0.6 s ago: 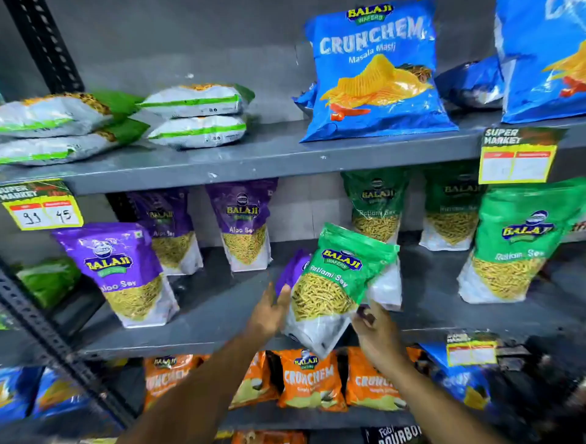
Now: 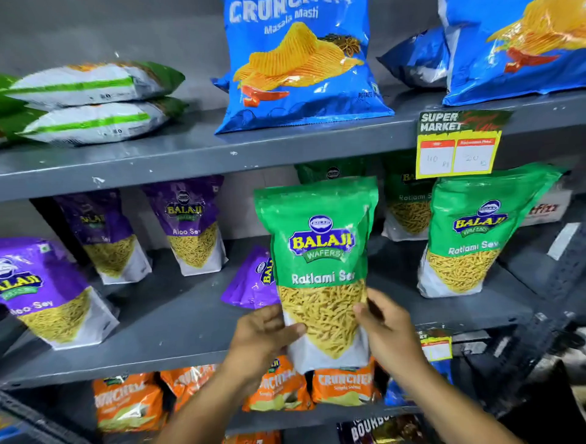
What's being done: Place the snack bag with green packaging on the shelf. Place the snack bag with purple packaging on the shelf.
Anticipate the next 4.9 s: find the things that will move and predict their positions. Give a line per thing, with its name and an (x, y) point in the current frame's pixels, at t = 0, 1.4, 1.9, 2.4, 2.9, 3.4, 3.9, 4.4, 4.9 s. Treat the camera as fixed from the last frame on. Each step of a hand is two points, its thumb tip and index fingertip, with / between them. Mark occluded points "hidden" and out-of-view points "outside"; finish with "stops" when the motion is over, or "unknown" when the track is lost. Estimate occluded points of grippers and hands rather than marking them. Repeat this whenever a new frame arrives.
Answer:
green Balaji Ratlami Sev snack bag: (321, 270) (395, 254) (356, 292) stops
purple Balaji Aloo Sev snack bag: (256, 279) (256, 279) (288, 281) (286, 284) (203, 253) (191, 257) (197, 256) (181, 272) (174, 273)
left hand: (303, 333)/(304, 314) (378, 318)/(366, 296) (290, 297)/(302, 302) (287, 305)/(284, 299) (166, 269)/(167, 269) (158, 279)/(166, 271) (163, 299)/(174, 286) (148, 312)/(161, 302) (145, 309)/(158, 303)
right hand: (353, 304)/(346, 292) (425, 290)/(423, 273) (298, 250)/(299, 247) (300, 257)/(306, 267) (219, 256)/(227, 266) (205, 277)/(203, 278) (212, 301)/(215, 282) (201, 319)/(207, 296) (198, 322)/(206, 298)

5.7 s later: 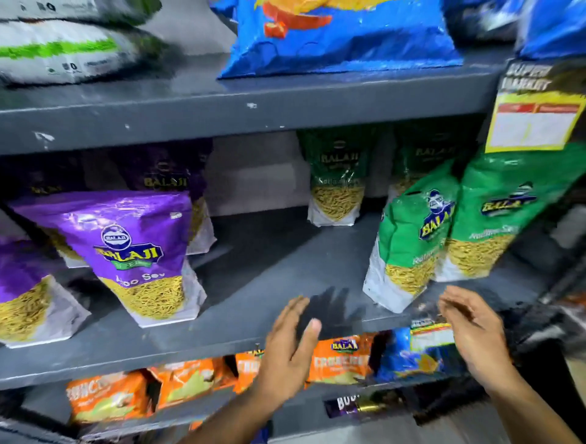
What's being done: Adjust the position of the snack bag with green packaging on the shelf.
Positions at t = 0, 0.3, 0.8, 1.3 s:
green Balaji Ratlami Sev snack bag: (412, 243) (412, 243) (419, 237) (359, 230)
left hand: (325, 324)/(315, 299) (405, 296)/(363, 272) (398, 284)/(380, 259) (328, 272)/(337, 253)
right hand: (440, 307)/(438, 292) (431, 290)/(426, 276) (428, 292)/(425, 274) (378, 283)/(383, 250)

